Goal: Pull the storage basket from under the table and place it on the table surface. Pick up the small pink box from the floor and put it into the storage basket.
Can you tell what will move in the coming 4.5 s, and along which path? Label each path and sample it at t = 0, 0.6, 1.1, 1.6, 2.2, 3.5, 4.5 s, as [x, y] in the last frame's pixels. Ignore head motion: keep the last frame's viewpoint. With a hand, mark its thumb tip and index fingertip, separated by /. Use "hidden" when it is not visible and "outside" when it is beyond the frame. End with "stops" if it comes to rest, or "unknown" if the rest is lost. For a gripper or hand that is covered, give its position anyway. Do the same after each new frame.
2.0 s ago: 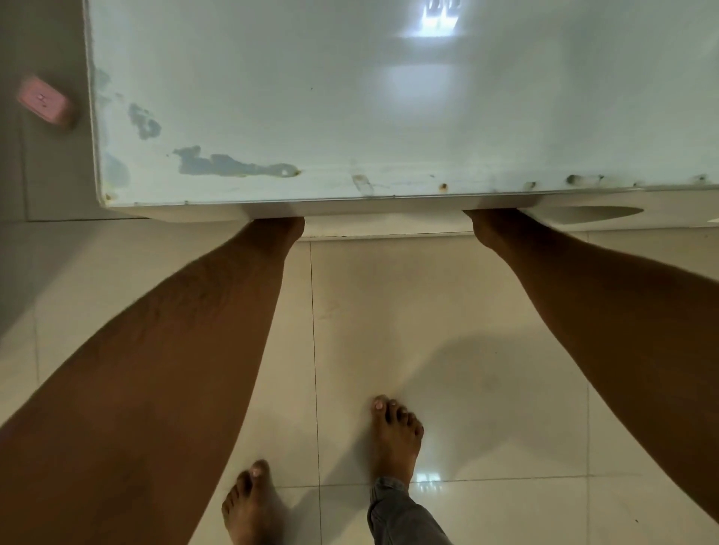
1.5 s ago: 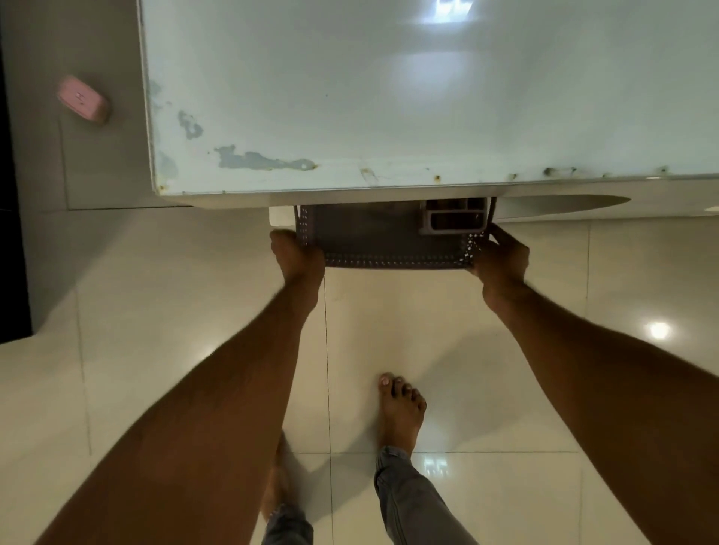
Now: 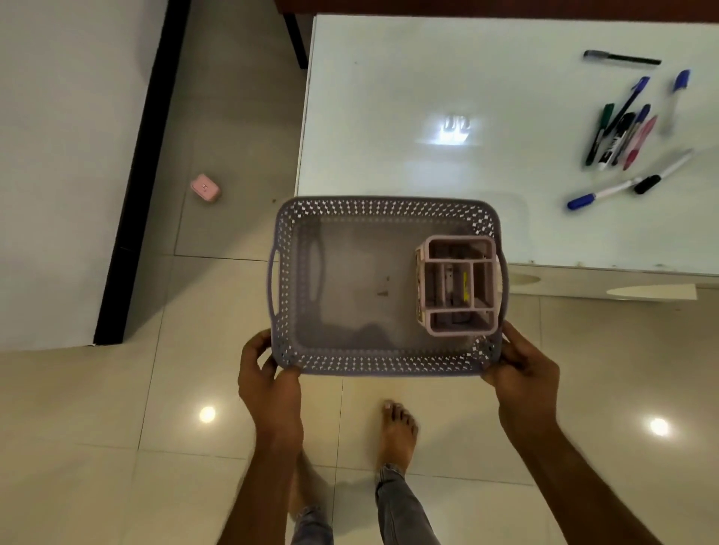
grey perforated storage basket with pen holder: [388, 285] [410, 166] [411, 161] [411, 168] stops
small pink box: [204, 188] [204, 188] [204, 188] [204, 188] [204, 188] [200, 188] [210, 100]
left hand: [306, 357]/[275, 330] [325, 208]/[310, 190] [334, 204]/[314, 188] [324, 214]/[304, 200] [165, 231]/[136, 231] [203, 196]/[195, 192] [200, 108]/[195, 98]
right hand: [483, 369]/[494, 317] [491, 214]/[505, 197] [492, 204]/[500, 185] [504, 202]/[522, 207] [230, 275]/[256, 261] [204, 192]/[203, 173] [207, 115]/[211, 75]

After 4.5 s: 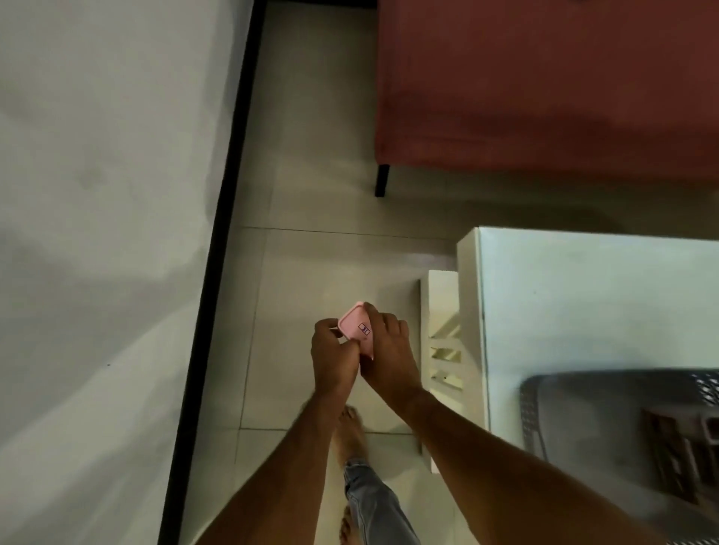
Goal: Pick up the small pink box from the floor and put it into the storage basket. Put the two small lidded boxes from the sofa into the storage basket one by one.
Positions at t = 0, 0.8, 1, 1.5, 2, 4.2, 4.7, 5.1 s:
small pink box: [358, 327] [596, 428] [589, 420] [575, 421] [572, 411] hidden hidden hidden
left hand: [352, 344]/[341, 325] [585, 425]/[574, 403] [593, 434]/[578, 408] [609, 428]/[561, 414] [595, 426]/[559, 402] unknown
right hand: [361, 354]/[367, 304] [579, 454]/[622, 411] [581, 440]/[607, 401] [568, 446]/[591, 409] [555, 439]/[587, 400] unknown

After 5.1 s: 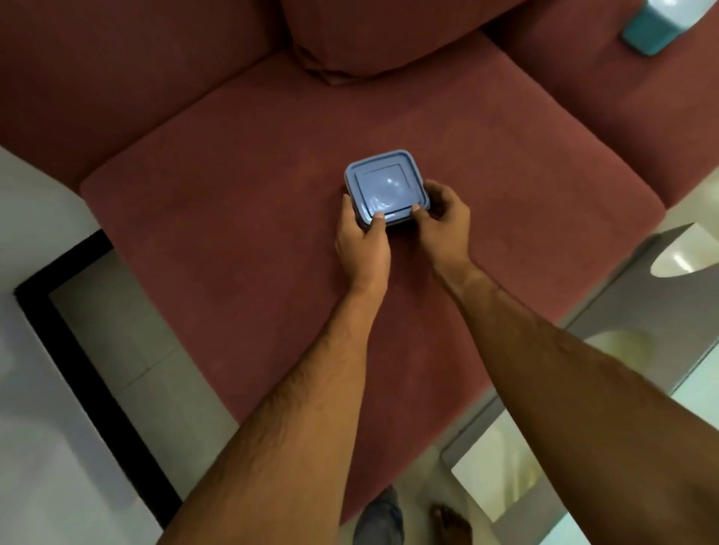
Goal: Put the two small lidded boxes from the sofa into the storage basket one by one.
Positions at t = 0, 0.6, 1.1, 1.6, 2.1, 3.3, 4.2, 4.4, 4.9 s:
square blue lidded box: [386, 188] [502, 243] [700, 411] outside outside outside stops
left hand: [379, 217]/[346, 196] [474, 254]/[458, 222] [663, 408]/[658, 367] outside outside outside [650, 215]/[645, 209] [641, 185]/[636, 182] [657, 67]/[646, 63]
right hand: [418, 211]/[429, 188] [518, 279]/[550, 255] outside outside outside outside [674, 217]/[682, 209] [676, 185]/[680, 178] [688, 104]/[694, 105]

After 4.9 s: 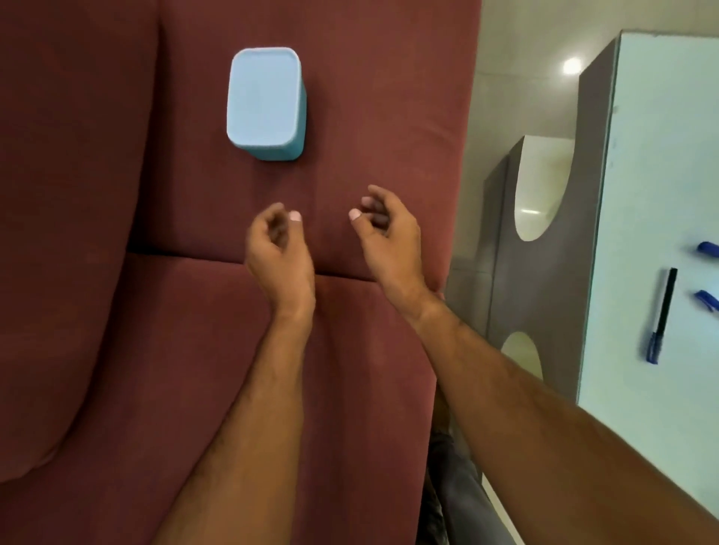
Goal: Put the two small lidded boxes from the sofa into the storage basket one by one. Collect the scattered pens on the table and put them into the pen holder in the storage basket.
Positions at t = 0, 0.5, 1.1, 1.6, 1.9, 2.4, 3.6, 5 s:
teal box with pale lid: [266, 102] [266, 106] [316, 173] [444, 266] [557, 353] outside outside outside
left hand: [290, 216]/[281, 207] [237, 108]/[243, 113] [298, 189]/[295, 184] [424, 279]/[415, 265] [544, 365]/[528, 343] outside outside outside
right hand: [356, 214]/[370, 190] [295, 130]/[332, 97] [341, 207]/[358, 164] [467, 310]/[494, 273] [584, 407]/[611, 375] outside outside outside

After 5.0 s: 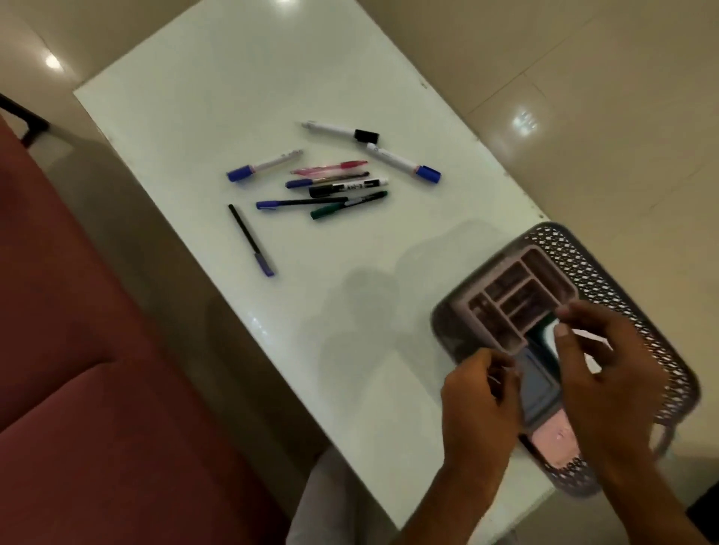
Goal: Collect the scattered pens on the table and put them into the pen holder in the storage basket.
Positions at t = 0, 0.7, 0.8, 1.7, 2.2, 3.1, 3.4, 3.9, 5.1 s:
bunch of blue pen, green pen and black marker: [337, 199] [337, 199] [333, 206] [323, 227] [343, 269] [441, 313] [558, 333] [626, 329] [526, 327]
bunch of pink, blue and black pens: [328, 174] [328, 174] [328, 174] [263, 192] [346, 182] [385, 203] [437, 216] [528, 218] [525, 228]
left hand: [519, 367]/[517, 363] [303, 232]/[299, 225] [300, 223]/[293, 211] [246, 205]/[249, 198] [338, 189]/[329, 165] [386, 197]/[397, 201] [467, 200]/[458, 226] [553, 211]/[561, 228] [543, 224]/[548, 241]
right hand: [568, 327]/[571, 307] [345, 216]/[349, 184] [339, 212]/[342, 175] [324, 227]/[323, 219] [343, 276]/[339, 266] [428, 310]/[428, 292] [538, 297]/[538, 326] [598, 275]/[584, 303] [523, 297]/[524, 297]

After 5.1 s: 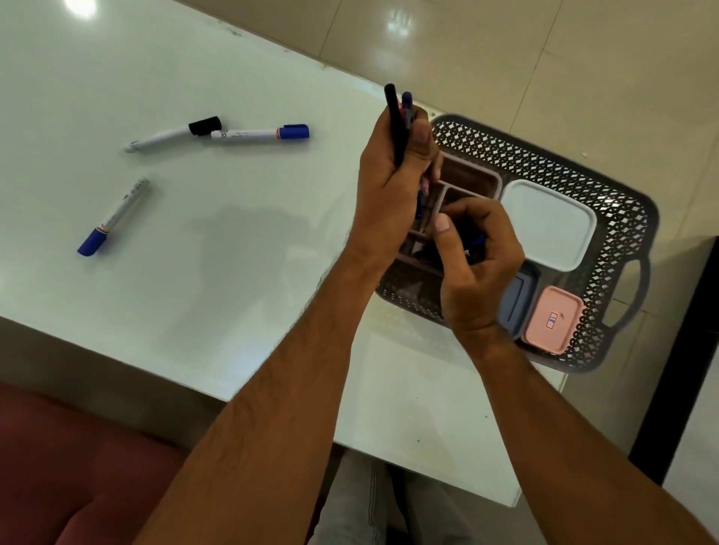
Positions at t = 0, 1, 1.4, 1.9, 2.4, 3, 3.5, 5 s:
bunch of blue pen, green pen and black marker: [461, 245] [434, 254] stops
bunch of pink, blue and black pens: [404, 140] [491, 77] [485, 113] [485, 128] [468, 143] [434, 148] stops
white marker with blue cap: [261, 134] [261, 134] [261, 134] [261, 134] [261, 134] [261, 134] [261, 134] [296, 156]
pair of white markers with blue and black caps: [113, 217] [113, 217] [113, 217] [113, 217] [113, 217] [113, 217] [113, 217] [204, 123]
left hand: [418, 126]/[430, 143] [510, 78]/[520, 74] [503, 117]/[517, 116] [511, 142]/[515, 147] [489, 165]/[495, 144] [470, 158]/[461, 107] [296, 112]/[276, 80] [211, 117]/[213, 124]
right hand: [443, 216]/[444, 215] [451, 249]/[440, 230] [446, 250]/[436, 232] [446, 245]/[437, 226] [466, 236]/[462, 214] [462, 233]/[492, 200] [301, 158]/[293, 139] [290, 152]/[285, 137]

